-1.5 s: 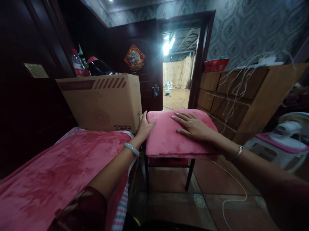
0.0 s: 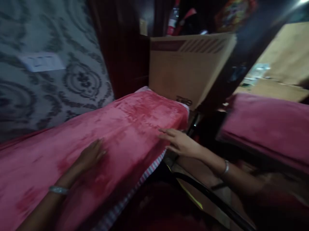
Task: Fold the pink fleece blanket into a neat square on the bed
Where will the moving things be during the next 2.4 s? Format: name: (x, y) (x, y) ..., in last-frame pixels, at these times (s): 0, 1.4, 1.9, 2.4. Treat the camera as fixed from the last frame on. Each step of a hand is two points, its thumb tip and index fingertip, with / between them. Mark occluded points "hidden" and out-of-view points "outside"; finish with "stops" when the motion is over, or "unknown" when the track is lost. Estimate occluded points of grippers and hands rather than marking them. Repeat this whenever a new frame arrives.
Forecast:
left hand: (104, 151)/(103, 141) outside outside outside
right hand: (165, 147)/(155, 137) (133, 153)/(124, 145) unknown

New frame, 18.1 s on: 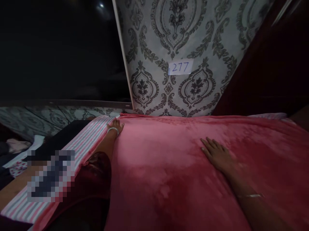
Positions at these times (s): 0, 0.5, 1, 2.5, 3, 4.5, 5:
right hand: (202, 147)/(201, 139) (203, 146)/(202, 139) (203, 148)/(202, 141) (196, 161)/(191, 152) (195, 160)/(191, 152) unknown

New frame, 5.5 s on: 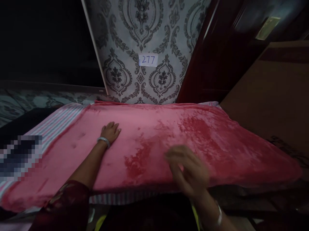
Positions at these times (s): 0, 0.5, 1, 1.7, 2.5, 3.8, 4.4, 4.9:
left hand: (118, 129)/(118, 125) (91, 130)/(91, 128) (88, 133)/(90, 131) (86, 128)/(88, 129) (79, 122)/(80, 122) (82, 124)/(84, 125) (88, 125)/(87, 132) (76, 131)/(72, 134)
right hand: (165, 157)/(160, 152) (159, 133)/(156, 132) (159, 133)/(157, 133) (158, 132)/(156, 132) (156, 133)/(155, 129) (148, 127)/(146, 130) (141, 133)/(146, 136) (143, 136)/(147, 137)

